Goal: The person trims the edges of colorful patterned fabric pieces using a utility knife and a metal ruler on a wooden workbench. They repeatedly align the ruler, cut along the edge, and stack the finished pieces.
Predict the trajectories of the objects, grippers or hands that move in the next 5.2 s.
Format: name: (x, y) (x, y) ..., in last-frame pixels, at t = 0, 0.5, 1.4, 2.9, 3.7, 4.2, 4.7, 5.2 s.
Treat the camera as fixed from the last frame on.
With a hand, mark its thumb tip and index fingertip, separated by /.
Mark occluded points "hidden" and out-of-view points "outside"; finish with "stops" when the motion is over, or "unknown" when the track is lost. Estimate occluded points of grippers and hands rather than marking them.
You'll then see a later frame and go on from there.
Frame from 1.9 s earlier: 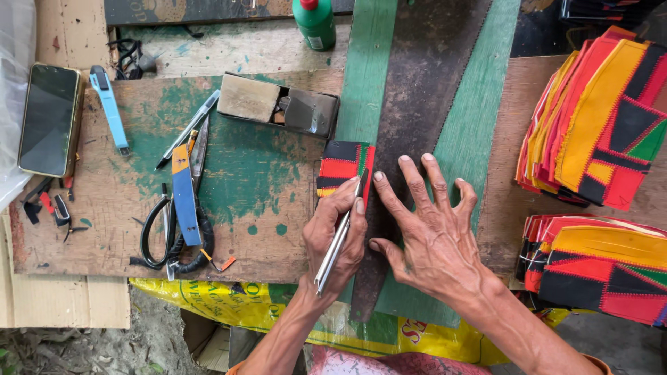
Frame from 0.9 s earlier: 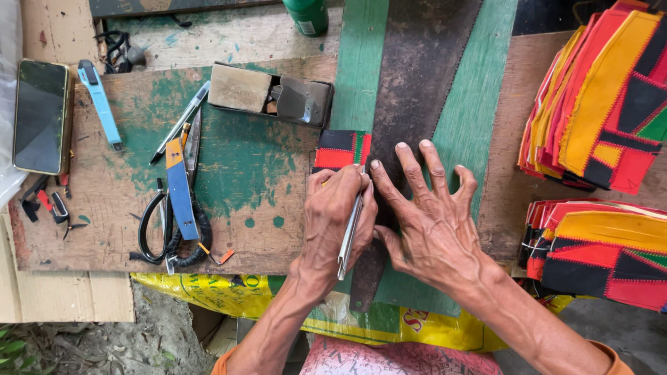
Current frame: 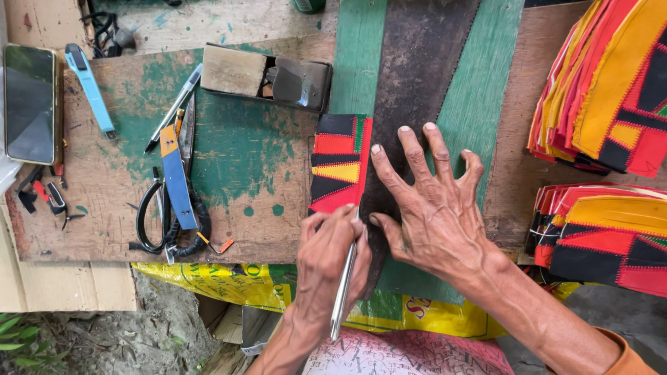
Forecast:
silver metal utility knife: (345, 279) (343, 293) (321, 274) (343, 222) (355, 222) (349, 221) (341, 287) (342, 299)
left hand: (362, 238)/(359, 227) (360, 256)/(354, 248) (347, 228)/(341, 220) (363, 186)/(359, 177) (372, 182)/(365, 171) (370, 191)/(363, 181) (357, 249)/(352, 245) (361, 250)/(357, 243)

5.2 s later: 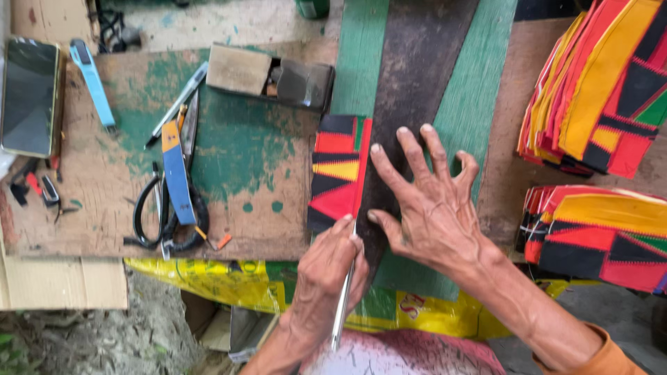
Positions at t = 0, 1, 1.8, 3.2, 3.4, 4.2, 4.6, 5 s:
silver metal utility knife: (344, 290) (336, 291) (331, 281) (333, 283) (334, 283) (332, 281) (297, 313) (317, 310)
rusty handsaw blade: (409, 98) (412, 94) (409, 93) (407, 90) (407, 92) (408, 90) (412, 88) (414, 86)
left hand: (363, 243)/(361, 234) (356, 280)/(362, 293) (357, 274)/(364, 297) (355, 273)/(361, 298) (356, 273)/(362, 297) (355, 274)/(361, 295) (333, 289)/(323, 259) (333, 281)/(328, 268)
right hand: (378, 215)/(377, 146) (390, 189)/(388, 151) (389, 185)/(387, 147) (374, 216)/(377, 148) (372, 223)/(377, 148) (371, 223)/(376, 147) (374, 218)/(379, 147) (379, 215)/(380, 144)

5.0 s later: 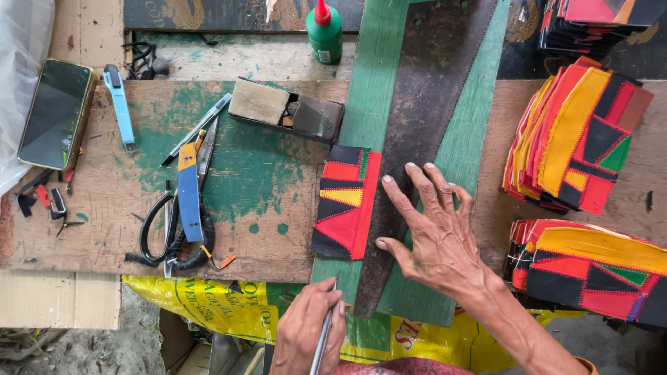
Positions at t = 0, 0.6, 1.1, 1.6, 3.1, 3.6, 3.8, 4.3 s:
silver metal utility knife: (323, 335) (345, 231) (348, 234) (346, 232) (357, 314) (356, 312) (354, 314) (349, 234)
left hand: (338, 307)/(334, 294) (367, 202)/(363, 188) (370, 200)/(366, 187) (368, 198)/(364, 186) (367, 277)/(363, 264) (366, 277)/(363, 264) (364, 278)/(362, 266) (368, 202)/(364, 191)

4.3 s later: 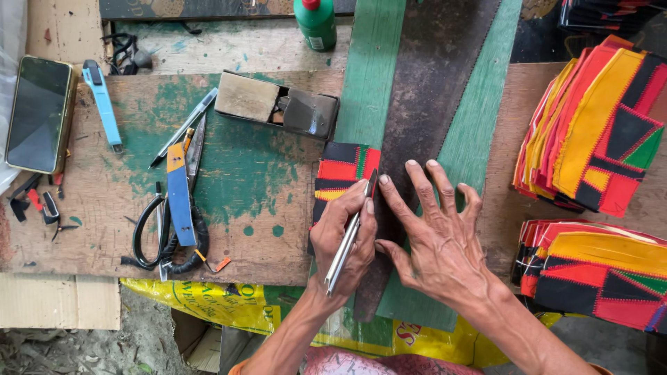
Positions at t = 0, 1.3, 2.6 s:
silver metal utility knife: (347, 242) (360, 252) (330, 308)
left hand: (368, 206)/(363, 195) (377, 217)/(372, 201) (354, 266)/(348, 258)

